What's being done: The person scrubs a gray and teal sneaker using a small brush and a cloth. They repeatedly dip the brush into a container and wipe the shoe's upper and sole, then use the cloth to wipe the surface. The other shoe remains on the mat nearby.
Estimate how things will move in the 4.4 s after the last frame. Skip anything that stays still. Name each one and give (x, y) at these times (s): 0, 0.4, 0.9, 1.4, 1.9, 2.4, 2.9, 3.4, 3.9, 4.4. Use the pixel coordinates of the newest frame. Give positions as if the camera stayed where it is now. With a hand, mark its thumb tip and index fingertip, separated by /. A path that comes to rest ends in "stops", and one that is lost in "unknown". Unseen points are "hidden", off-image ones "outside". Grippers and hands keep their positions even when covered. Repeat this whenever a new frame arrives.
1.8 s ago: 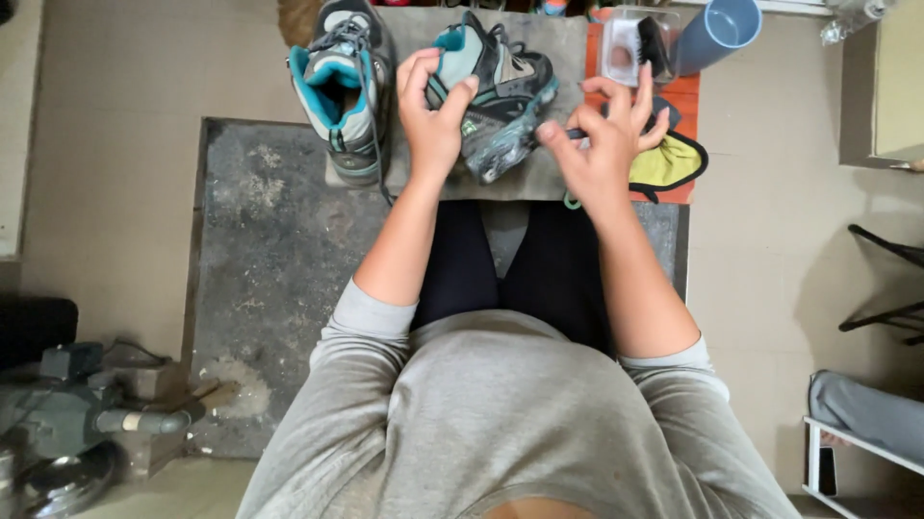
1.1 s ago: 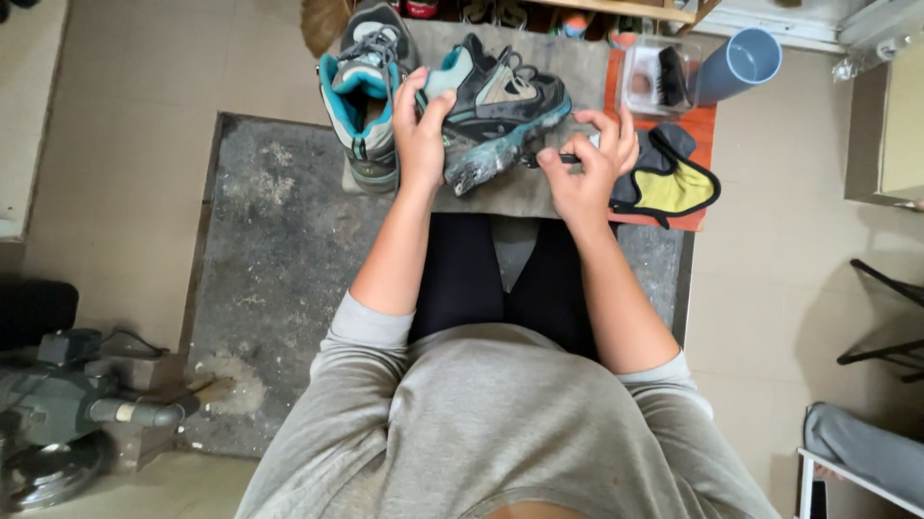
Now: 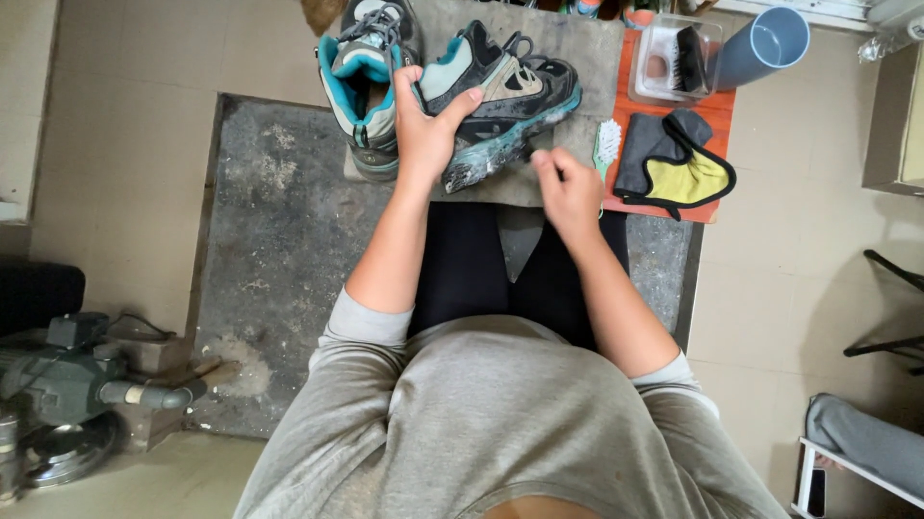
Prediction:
gray and teal sneaker: (500, 98) (498, 94) (503, 105) (508, 107) (509, 109) (510, 113) (515, 110) (517, 115) (515, 115) (508, 109)
small black brush: (537, 156) (533, 162) (541, 153) (535, 169) (570, 141) (548, 171) (575, 144) (537, 186) (569, 167) (584, 146)
left hand: (475, 92)/(428, 79) (466, 85)/(422, 74) (484, 100)/(437, 85) (496, 106)/(449, 87) (499, 107)/(452, 88) (509, 112)/(461, 92) (510, 111)/(462, 90) (521, 121)/(475, 91) (512, 116)/(465, 96) (498, 108)/(451, 87)
right hand: (540, 155)/(552, 181) (535, 159)/(557, 192) (538, 152)/(553, 182) (522, 167)/(546, 186) (543, 143)/(568, 157) (518, 180)/(545, 182) (547, 143)/(572, 161) (507, 200)/(540, 198) (538, 173)/(567, 181) (556, 139)/(573, 164)

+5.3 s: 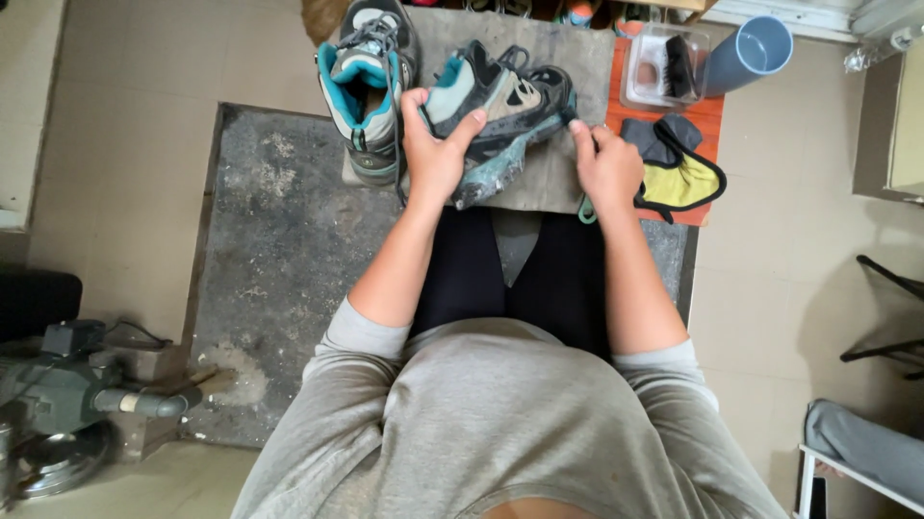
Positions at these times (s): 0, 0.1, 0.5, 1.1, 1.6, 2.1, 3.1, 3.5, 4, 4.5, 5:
gray and teal sneaker: (498, 115) (500, 115) (498, 115) (494, 114) (494, 113) (493, 114) (493, 113) (492, 112) (494, 114) (509, 125) (580, 118)
small black brush: (586, 133) (560, 152) (575, 140) (578, 135) (555, 150) (587, 130) (572, 139) (561, 142) (582, 123) (619, 108) (717, 81)
left hand: (478, 112)/(437, 103) (485, 115)/(441, 102) (476, 110)/(433, 101) (474, 110)/(430, 100) (481, 110)/(430, 92) (476, 111)/(424, 93) (476, 112)/(421, 94) (470, 112)/(417, 96) (471, 114)/(422, 97) (465, 133)/(430, 101) (515, 172)/(494, 85)
right hand: (577, 124)/(592, 159) (545, 148)/(567, 174) (565, 131)/(586, 161) (569, 126)/(585, 158) (538, 145)/(550, 165) (577, 123)/(579, 143) (559, 136)/(562, 153) (549, 139)/(555, 157) (571, 119)/(578, 145) (636, 97)/(619, 116) (673, 116)/(689, 41)

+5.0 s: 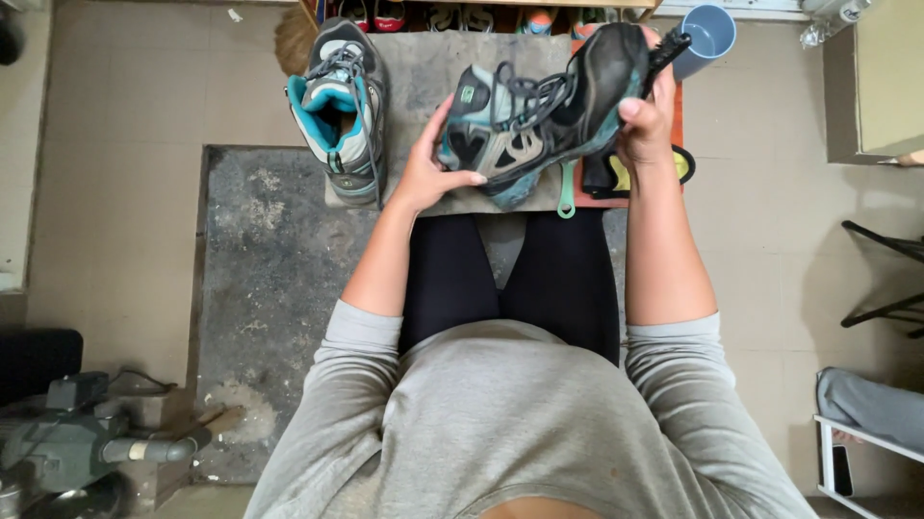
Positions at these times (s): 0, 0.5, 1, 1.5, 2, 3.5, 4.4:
gray and teal sneaker: (537, 115) (523, 135) (514, 136) (516, 146) (506, 141) (488, 124) (487, 170)
small black brush: (657, 65) (611, 100) (624, 106) (587, 131) (588, 129) (568, 128) (633, 84)
left hand: (484, 174)/(454, 95) (520, 181)/(442, 50) (545, 77)/(527, 41) (532, 100)/(498, 70) (510, 86)/(480, 62) (490, 70)/(457, 19) (514, 146)/(488, 103)
right hand: (621, 102)/(627, 32) (573, 148)/(570, 64) (638, 101)/(624, 130) (568, 117)/(578, 141) (568, 116)/(579, 142) (547, 125)/(571, 140) (640, 100)/(638, 72)

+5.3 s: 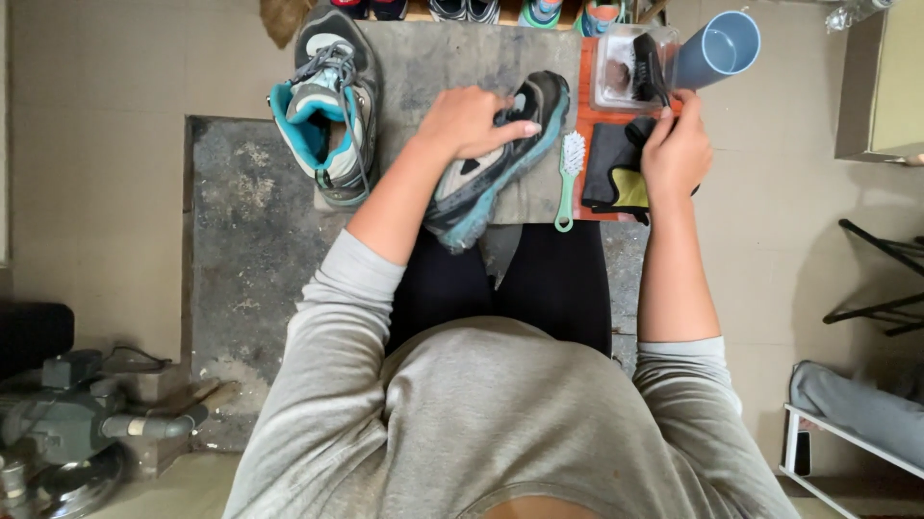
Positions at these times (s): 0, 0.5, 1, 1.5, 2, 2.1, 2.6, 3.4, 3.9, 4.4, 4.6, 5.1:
gray and teal sneaker: (491, 161) (482, 144) (487, 146) (485, 147) (494, 141) (492, 143) (497, 146) (496, 150) (493, 147) stops
small black brush: (661, 98) (646, 100) (604, 105) (586, 88) (558, 147) (586, 129) (564, 158) (613, 121) (628, 99) (611, 100) (599, 114) (619, 86)
left hand: (539, 128)/(516, 103) (525, 102)/(503, 92) (547, 109)/(492, 135) (533, 106)/(486, 136) (561, 100)/(500, 114) (558, 105)/(495, 119) (557, 115)/(499, 128) (558, 118)/(501, 130) (554, 115)/(497, 129) (555, 114)/(497, 127) (555, 113)/(496, 126) (549, 109)/(493, 124)
right hand: (670, 112)/(677, 95) (653, 117)/(652, 102) (570, 109)/(618, 108) (549, 94)/(599, 85) (522, 150)/(566, 134) (556, 125)/(594, 126) (529, 160)/(575, 146) (588, 109)/(628, 120) (593, 91)/(636, 115) (575, 104)/(615, 108) (563, 130)/(594, 120) (592, 81)/(630, 91)

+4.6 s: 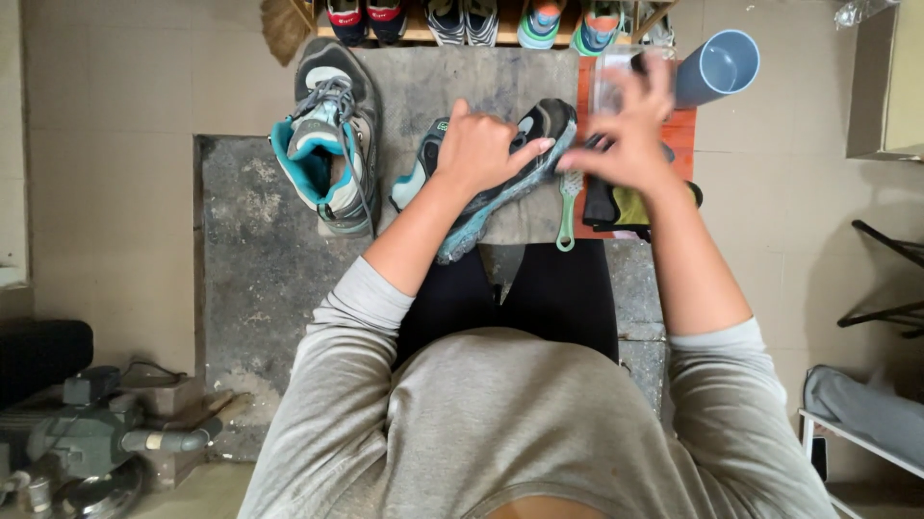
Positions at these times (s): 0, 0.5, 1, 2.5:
small black brush: (595, 144) (614, 115) (603, 148) (611, 131)
right hand: (558, 161)/(590, 148) (587, 111)/(626, 119) (567, 150)/(604, 149) (586, 122)/(626, 140)

